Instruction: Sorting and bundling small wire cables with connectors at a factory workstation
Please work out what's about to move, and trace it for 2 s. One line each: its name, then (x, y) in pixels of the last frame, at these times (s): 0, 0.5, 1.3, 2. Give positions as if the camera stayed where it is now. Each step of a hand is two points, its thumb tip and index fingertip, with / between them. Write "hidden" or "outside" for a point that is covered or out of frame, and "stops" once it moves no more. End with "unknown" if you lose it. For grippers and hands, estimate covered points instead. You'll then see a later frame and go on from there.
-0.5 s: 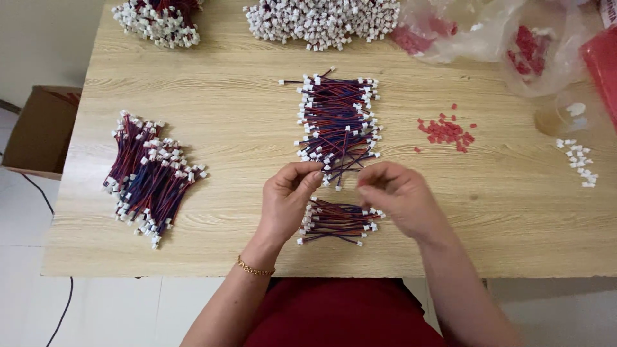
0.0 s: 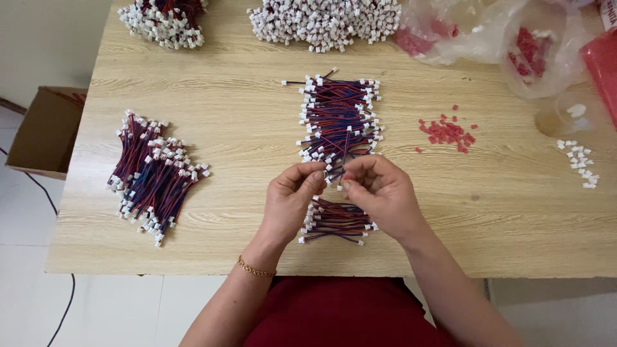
short red and blue wire with white connectors: (334, 170) (328, 177) (327, 181) (338, 204)
left hand: (321, 174)/(323, 166) (326, 180)/(319, 162) (326, 186)/(321, 168) (318, 210)/(322, 202)
right hand: (343, 186)/(346, 172) (337, 180)/(333, 175) (331, 188)/(331, 183) (352, 189)/(348, 186)

